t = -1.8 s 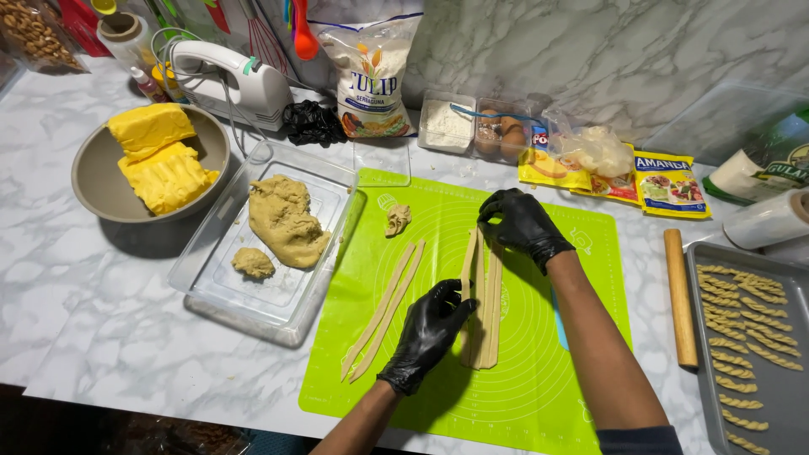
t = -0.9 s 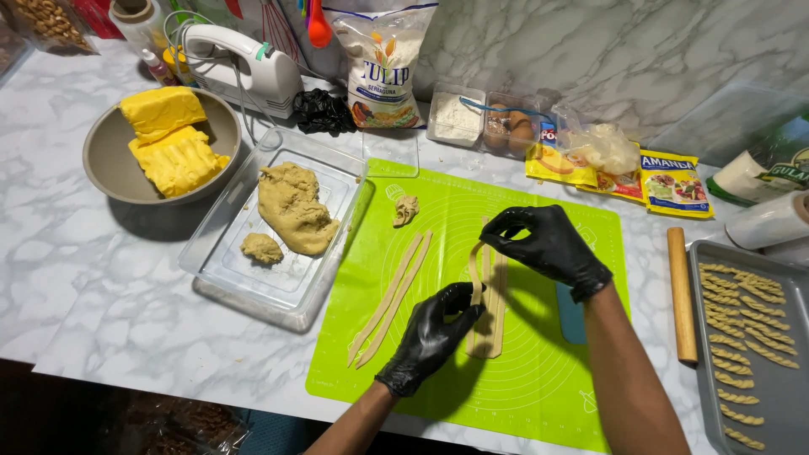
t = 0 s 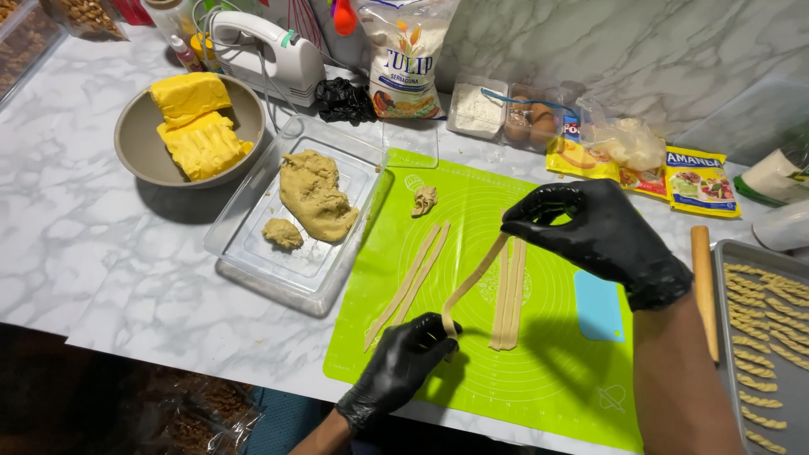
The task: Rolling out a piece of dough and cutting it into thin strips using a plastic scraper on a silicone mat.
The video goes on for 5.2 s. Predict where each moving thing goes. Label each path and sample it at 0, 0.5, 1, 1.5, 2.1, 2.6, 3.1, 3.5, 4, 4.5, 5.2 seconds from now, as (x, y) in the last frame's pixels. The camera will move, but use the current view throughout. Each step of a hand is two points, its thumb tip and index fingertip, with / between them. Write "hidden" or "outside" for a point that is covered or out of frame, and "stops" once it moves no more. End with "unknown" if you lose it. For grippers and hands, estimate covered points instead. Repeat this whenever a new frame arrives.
thin dough strip: (471, 281) (438, 276) (439, 277) (433, 276) stops
thin dough strip: (501, 291) (501, 291) (501, 291) (501, 291) (501, 291) (501, 291) (503, 281) (505, 281) (497, 263) (454, 273) (453, 277)
left hand: (456, 343)/(458, 337) (423, 354)/(416, 319) (416, 358)/(400, 328) (411, 357)/(404, 339) (409, 355)/(402, 342) (452, 368)/(453, 342) (477, 340)/(494, 335) (491, 335)/(488, 336) (472, 323)/(471, 319) (413, 338)/(421, 335) (405, 348)/(417, 344)
right hand: (507, 227)/(506, 223) (478, 215)/(474, 214) (473, 213)/(470, 211) (459, 216)/(462, 216) (459, 216)/(459, 211) (509, 212)/(508, 198) (504, 212)/(507, 207) (513, 215)/(513, 210) (523, 201)/(526, 199) (480, 209)/(478, 208) (480, 207)/(481, 208)

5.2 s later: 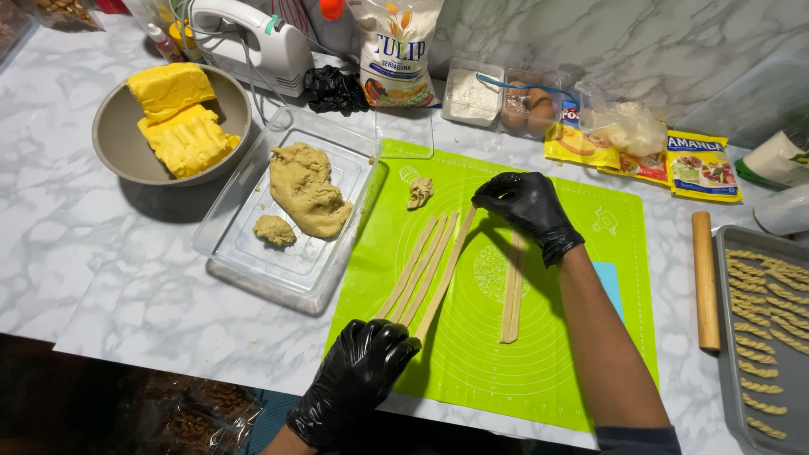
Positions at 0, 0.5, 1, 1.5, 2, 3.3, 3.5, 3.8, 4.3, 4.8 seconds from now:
thin dough strip: (509, 282) (509, 282) (509, 282) (509, 282) (509, 282) (509, 282) (512, 274) (513, 276) (516, 272) (521, 259)
left hand: (401, 347)/(413, 342) (402, 351)/(416, 343) (402, 352)/(409, 350) (401, 373)/(408, 359) (497, 360)/(498, 330) (481, 354)/(506, 331) (482, 341)/(504, 331) (492, 335)/(500, 333) (495, 324)/(488, 329) (487, 318)/(492, 317)
right hand: (476, 199)/(476, 200) (476, 199)/(476, 197) (469, 207)/(469, 202) (529, 199)/(523, 195) (517, 225)/(517, 210) (531, 193)/(526, 188) (519, 206)/(516, 199) (516, 208)/(514, 204) (524, 206)/(520, 201) (537, 199)/(534, 196)

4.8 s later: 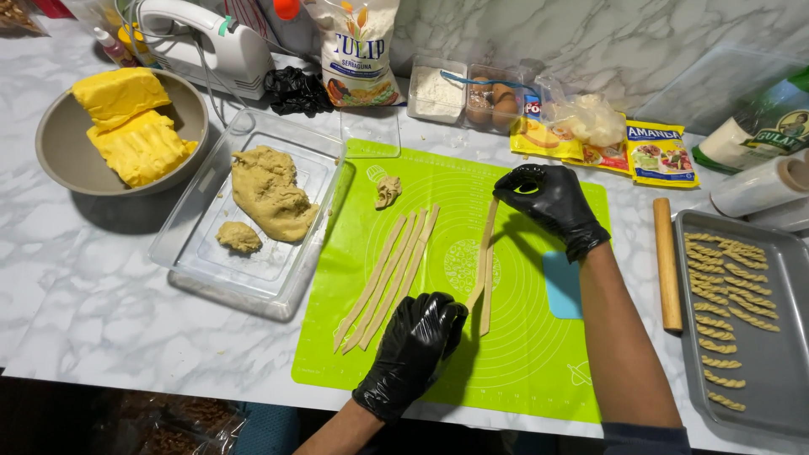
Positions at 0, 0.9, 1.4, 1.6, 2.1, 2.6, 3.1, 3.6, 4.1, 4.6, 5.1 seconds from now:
thin dough strip: (484, 253) (480, 263) (483, 266) (452, 262) (416, 275) (422, 277) (428, 280) stops
light blue plastic scraper: (562, 286) (562, 286) (562, 286) (562, 286) (562, 286) (562, 286) (562, 286) (562, 286) (594, 255) (645, 278) (645, 278)
left hand: (454, 313)/(459, 311) (446, 312)/(439, 322) (442, 322)/(440, 330) (432, 334)/(437, 337) (402, 345)/(401, 345) (394, 345)/(394, 345) (405, 365)/(416, 350) (469, 333)/(478, 312) (456, 329)/(477, 316) (462, 330)/(483, 318) (482, 327)/(484, 318)
right hand: (500, 193)/(498, 190) (497, 196)/(497, 192) (513, 194)/(513, 184) (505, 190)/(507, 180) (455, 201)/(456, 195) (450, 203)/(451, 198) (462, 197)/(464, 191) (532, 215)/(536, 205) (567, 264)/(591, 248) (511, 208)/(509, 198) (498, 207)/(502, 201)

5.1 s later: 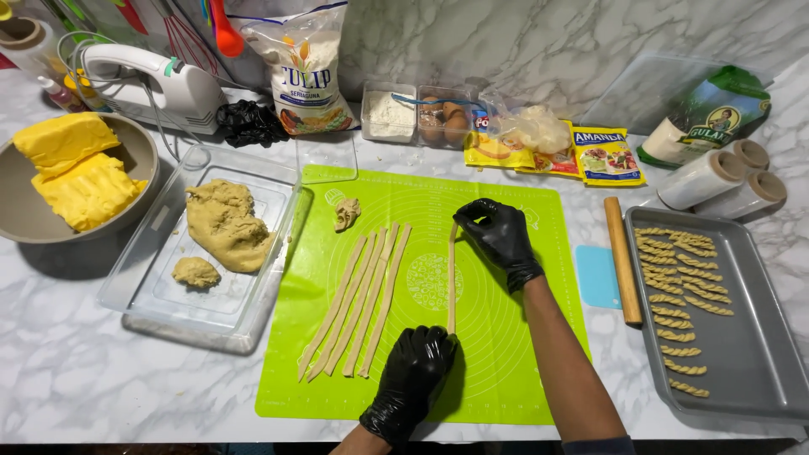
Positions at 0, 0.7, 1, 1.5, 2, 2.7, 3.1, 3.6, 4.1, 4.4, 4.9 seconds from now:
thin dough strip: (451, 278) (494, 297) (518, 288) (502, 291) (498, 291) (500, 282) (499, 281) (501, 284) (493, 282) (492, 283) (483, 290)
left hand: (447, 339)/(448, 329) (467, 340)/(464, 324) (448, 329)/(452, 306) (430, 286)/(434, 270) (431, 275)/(436, 258) (440, 268)/(439, 242) (452, 269)/(446, 241) (448, 308)/(449, 266) (449, 302)/(449, 262) (429, 281)/(446, 250) (428, 287)/(453, 256)
right hand: (453, 220)/(457, 213) (541, 260)/(542, 247) (604, 261)/(609, 243) (565, 287)/(577, 280) (568, 286)/(577, 288) (569, 295)/(582, 298) (558, 298)/(563, 292) (539, 315)/(557, 289) (504, 308)/(553, 282) (490, 338)/(540, 304) (471, 338)/(525, 307)

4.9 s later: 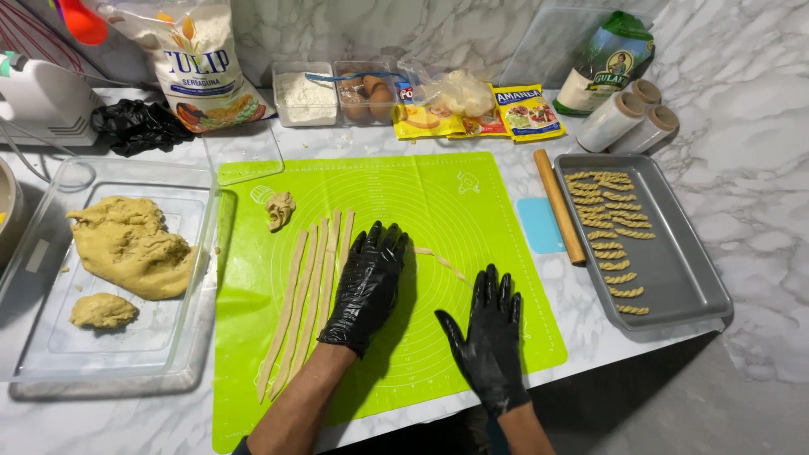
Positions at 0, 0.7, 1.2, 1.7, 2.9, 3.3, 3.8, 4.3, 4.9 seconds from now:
thin dough strip: (441, 260) (419, 267) (436, 301) (427, 292) (431, 286) (417, 303) (420, 319) (428, 319) (459, 278)
left hand: (385, 270)/(405, 233) (444, 334)/(464, 304) (394, 313)/(431, 285) (354, 252)/(385, 229) (364, 235)/(364, 237) (360, 252)/(363, 259) (356, 265)/(372, 264) (369, 271)/(372, 280) (385, 241)/(392, 239)
right hand: (438, 312)/(484, 269) (444, 360)/(464, 310) (463, 361)/(470, 329) (491, 330)/(483, 313) (412, 322)/(447, 275) (392, 357)/(430, 301) (493, 331)/(492, 307) (505, 332)/(502, 312) (522, 304)/(525, 291)

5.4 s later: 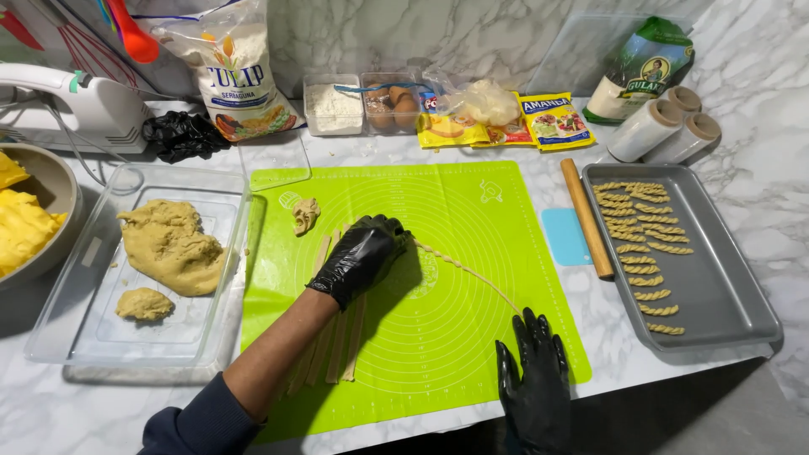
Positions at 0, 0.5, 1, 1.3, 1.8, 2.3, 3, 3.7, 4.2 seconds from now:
thin dough strip: (470, 270) (457, 269) (427, 299) (421, 314) (412, 323) (413, 351) (435, 353) (458, 348) (443, 356)
left hand: (403, 251)/(406, 250) (394, 247)/(391, 247) (389, 262)/(384, 255) (376, 278)/(389, 276) (368, 314)/(396, 296) (381, 345)/(383, 341) (385, 392)/(380, 367) (385, 402)/(391, 371) (368, 396)/(385, 386)
right hand: (501, 351)/(514, 318) (432, 295)/(473, 259) (400, 349)/(433, 297) (392, 362)/(429, 306) (388, 361)/(417, 302) (397, 397)/(413, 334) (412, 404)/(420, 344) (400, 434)/(397, 380) (507, 335)/(510, 325)

